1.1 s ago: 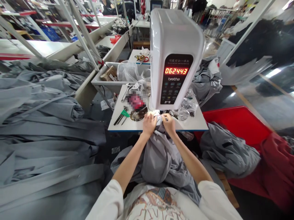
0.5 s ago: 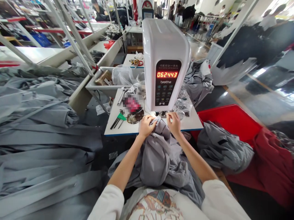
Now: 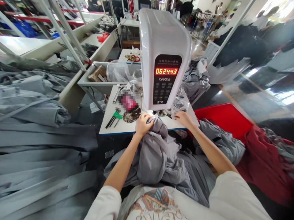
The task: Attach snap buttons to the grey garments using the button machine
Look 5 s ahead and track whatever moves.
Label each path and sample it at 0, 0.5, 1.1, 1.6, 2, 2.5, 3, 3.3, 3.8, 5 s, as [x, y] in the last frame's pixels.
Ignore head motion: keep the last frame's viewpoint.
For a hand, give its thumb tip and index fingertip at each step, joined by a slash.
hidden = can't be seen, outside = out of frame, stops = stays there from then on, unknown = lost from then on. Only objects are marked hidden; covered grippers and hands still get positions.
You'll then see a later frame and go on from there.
right hand: [176, 117]/[174, 118] [176, 117]/[175, 117] [177, 117]/[175, 118] [177, 117]/[176, 118] [170, 116]/[167, 117] [155, 119]/[153, 120] [156, 117]/[153, 117] [155, 118]/[152, 118] [155, 121]/[151, 119] unknown

